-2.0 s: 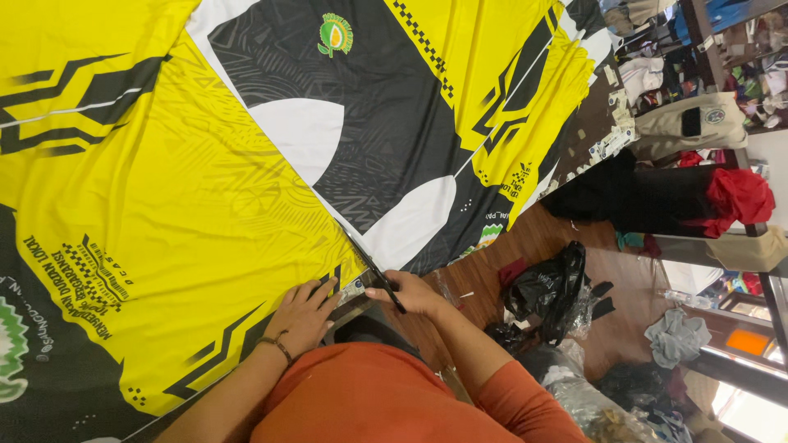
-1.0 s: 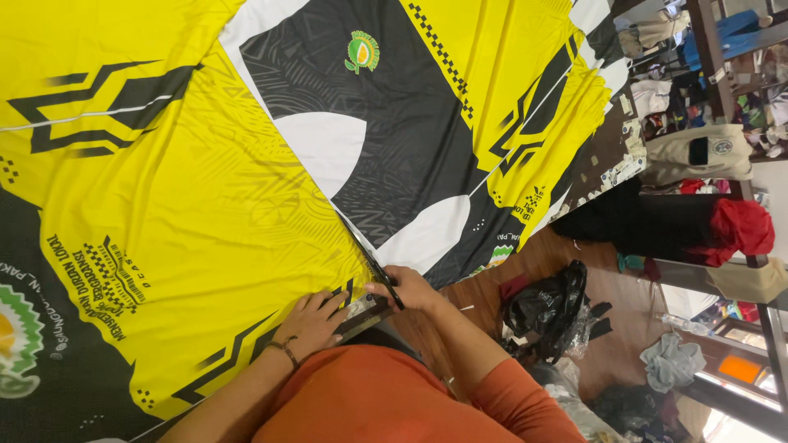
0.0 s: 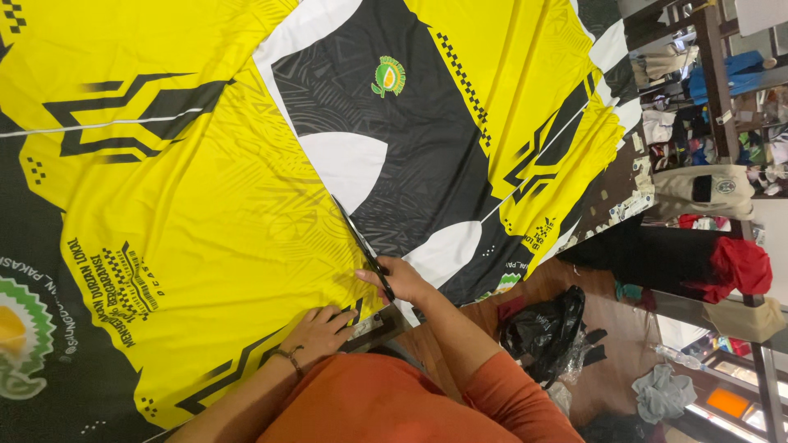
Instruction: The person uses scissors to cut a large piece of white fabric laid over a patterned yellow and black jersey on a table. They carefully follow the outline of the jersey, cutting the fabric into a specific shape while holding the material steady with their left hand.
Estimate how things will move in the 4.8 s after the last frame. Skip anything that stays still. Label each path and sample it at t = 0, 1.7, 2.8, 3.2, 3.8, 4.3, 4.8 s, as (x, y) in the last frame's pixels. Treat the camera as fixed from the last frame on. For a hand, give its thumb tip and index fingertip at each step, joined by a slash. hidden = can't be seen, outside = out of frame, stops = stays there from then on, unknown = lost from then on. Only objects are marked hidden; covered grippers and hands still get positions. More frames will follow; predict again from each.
black scissors: (367, 253) (427, 327) (413, 317) (410, 306) (403, 298) (396, 286) (392, 274)
yellow, black and white printed jersey fabric: (311, 175) (309, 170) (308, 200) (311, 198) (309, 191) (308, 193) (303, 187)
left hand: (342, 341)/(353, 329) (44, 229)/(5, 237) (326, 345)/(339, 312) (328, 349)/(341, 314) (327, 353)/(339, 313) (275, 298)/(251, 245) (277, 299)/(246, 247)
right hand: (355, 273)/(367, 279) (414, 346)/(434, 351) (398, 334)/(415, 334) (391, 323)/(408, 326) (390, 313)/(391, 307) (379, 306)/(395, 309) (376, 291)/(391, 298)

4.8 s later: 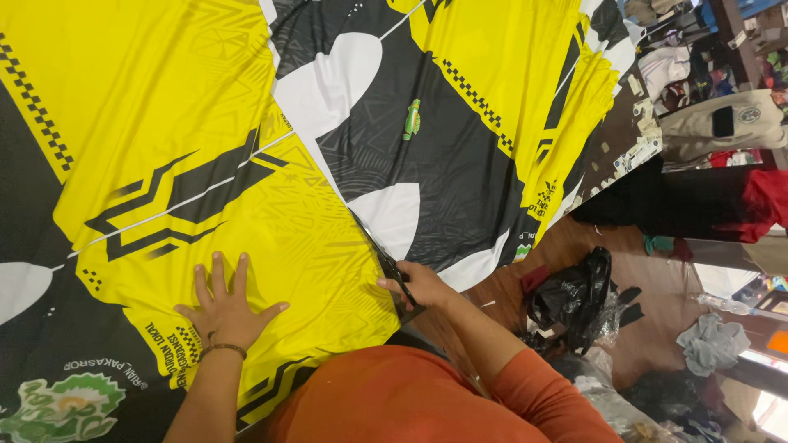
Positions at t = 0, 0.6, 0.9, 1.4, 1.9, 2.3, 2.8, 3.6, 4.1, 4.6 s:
black scissors: (388, 262) (380, 249) (378, 250) (370, 239) (358, 226) (352, 217) (347, 209) (334, 191) (348, 202) (481, 231)
yellow, black and white printed jersey fabric: (289, 191) (289, 191) (289, 190) (289, 190) (287, 186) (288, 181) (288, 178) (289, 176) (289, 175) (301, 166)
left hand: (282, 303)/(244, 257) (281, 303)/(243, 257) (283, 303)/(244, 256) (281, 304)/(244, 256) (285, 303)/(242, 255) (286, 302)/(242, 255) (286, 302)/(242, 255) (288, 301)/(243, 256) (287, 301)/(244, 255) (306, 329)/(277, 279)
right hand: (373, 282)/(392, 286) (363, 267)/(382, 272) (363, 268)/(381, 274) (352, 257)/(373, 263) (342, 240)/(360, 248) (334, 230)/(349, 237) (329, 222)/(341, 224) (316, 204)/(333, 210) (333, 221)/(366, 220) (476, 239)/(497, 232)

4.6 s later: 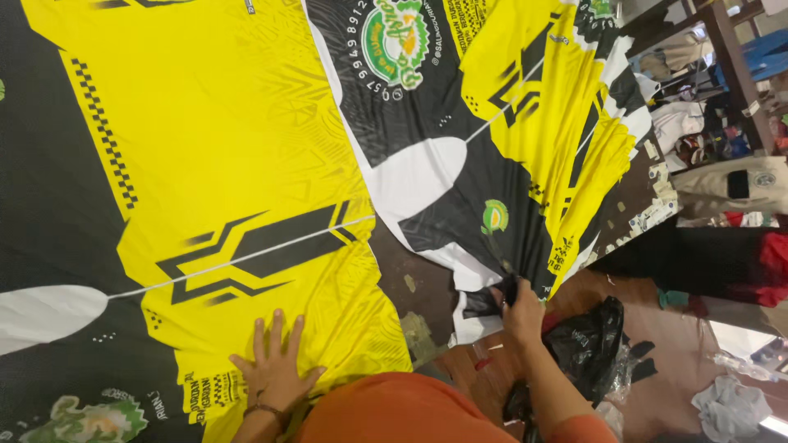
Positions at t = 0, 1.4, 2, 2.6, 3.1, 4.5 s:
black scissors: (499, 282) (472, 276) (470, 320) (457, 302) (439, 287) (433, 279)
yellow, black and white printed jersey fabric: (332, 209) (335, 186) (363, 212) (358, 207) (352, 212) (350, 213)
left hand: (324, 367)/(301, 316) (264, 329)/(207, 302) (383, 331)/(376, 300) (291, 286)/(241, 257) (378, 323)/(379, 287) (378, 333)/(375, 293)
right hand: (493, 289)/(514, 284) (460, 292)/(476, 290) (464, 335)/(481, 337) (438, 319)/(449, 321) (424, 299)/(439, 304) (419, 290)/(434, 294)

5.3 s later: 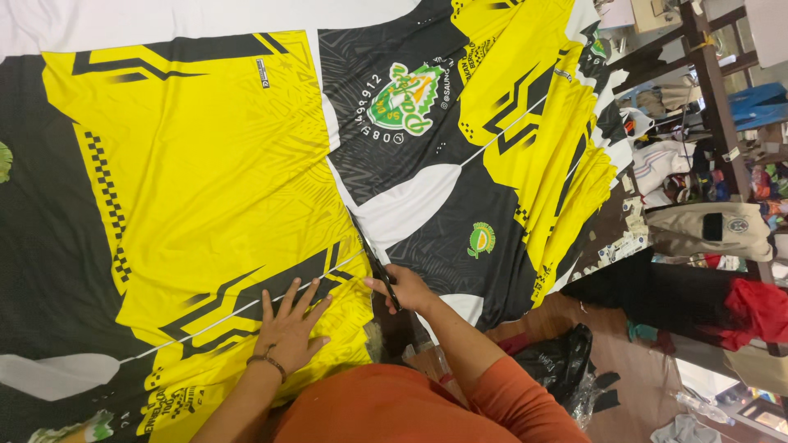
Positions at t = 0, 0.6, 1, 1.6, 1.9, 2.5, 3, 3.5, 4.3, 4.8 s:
black scissors: (380, 271) (371, 255) (456, 239) (434, 319) (412, 291) (403, 283) (398, 274) (392, 262) (385, 242) (379, 226)
yellow, black and white printed jersey fabric: (314, 210) (313, 210) (310, 210) (343, 208) (334, 213) (333, 213) (331, 212) (331, 211) (327, 208) (324, 209)
left hand: (328, 338)/(331, 296) (328, 338)/(331, 295) (332, 346)/(332, 302) (258, 301)/(203, 260) (271, 316)/(208, 275) (277, 309)/(230, 269) (309, 322)/(287, 270) stops
right hand: (364, 280)/(375, 280) (357, 268)/(367, 272) (447, 265)/(465, 260) (423, 332)/(430, 333) (400, 302)/(404, 304) (391, 296)/(396, 297) (383, 284)/(389, 284) (378, 273)/(385, 278) (370, 251)/(381, 262) (365, 237)/(374, 249)

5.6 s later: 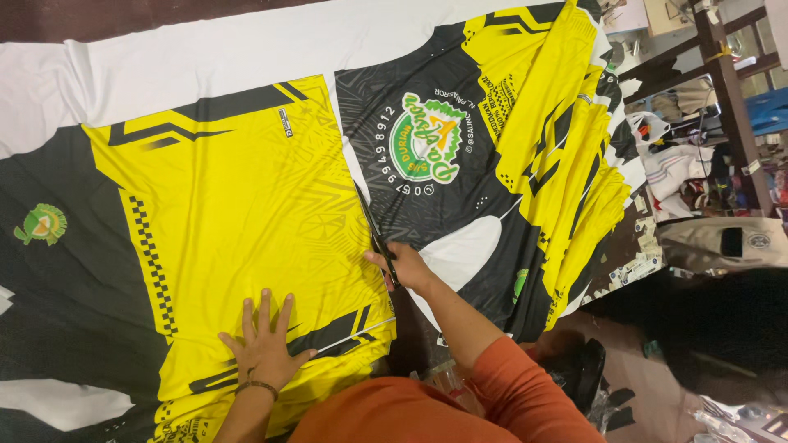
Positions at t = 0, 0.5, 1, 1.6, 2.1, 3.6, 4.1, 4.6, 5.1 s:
black scissors: (379, 241) (503, 272) (427, 299) (403, 264) (404, 262) (390, 224) (385, 213) (383, 197) (375, 179)
left hand: (315, 353)/(290, 296) (321, 365)/(299, 308) (230, 301)/(175, 271) (237, 313)/(175, 289) stops
right hand: (365, 254)/(371, 261) (488, 286)/(506, 293) (416, 317)/(429, 323) (393, 277)/(397, 283) (394, 276)/(398, 280) (375, 230)/(384, 242) (370, 220)/(389, 219) (366, 206)/(373, 217) (359, 185)/(369, 196)

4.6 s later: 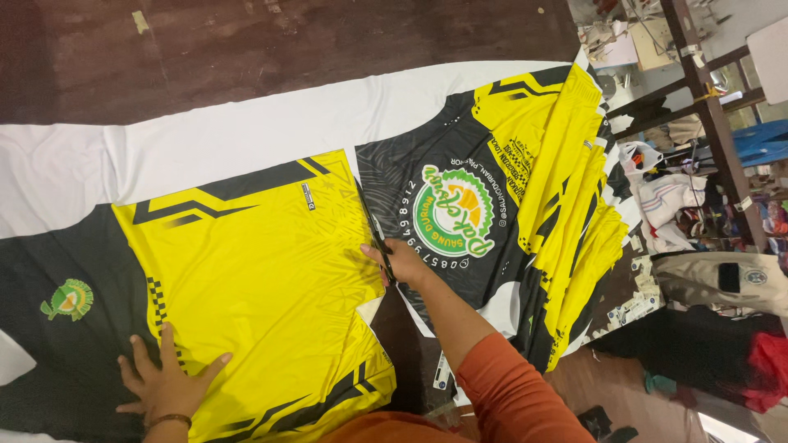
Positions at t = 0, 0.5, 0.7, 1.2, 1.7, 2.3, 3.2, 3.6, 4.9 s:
black scissors: (378, 237) (371, 219) (370, 216) (364, 200) (469, 265) (475, 325) (481, 344) (468, 306) (459, 288)
yellow, black and white printed jersey fabric: (323, 268) (321, 268) (322, 267) (321, 264) (284, 272) (287, 352) (312, 361) (317, 370) (317, 366)
left hand: (224, 353)/(167, 325) (223, 353)/(166, 325) (223, 352)/(166, 325) (224, 353)/(165, 325) (267, 376)/(228, 344) outside/(180, 440) outside/(325, 429) outside/(317, 418) (378, 423)/(378, 403)
right hand: (361, 248)/(368, 257) (354, 226)/(365, 235) (354, 226)/(364, 236) (350, 208)/(376, 202) (456, 281)/(469, 266) (470, 350)/(486, 332) (481, 364)/(498, 357) (480, 329)/(486, 308) (479, 309)/(485, 288)

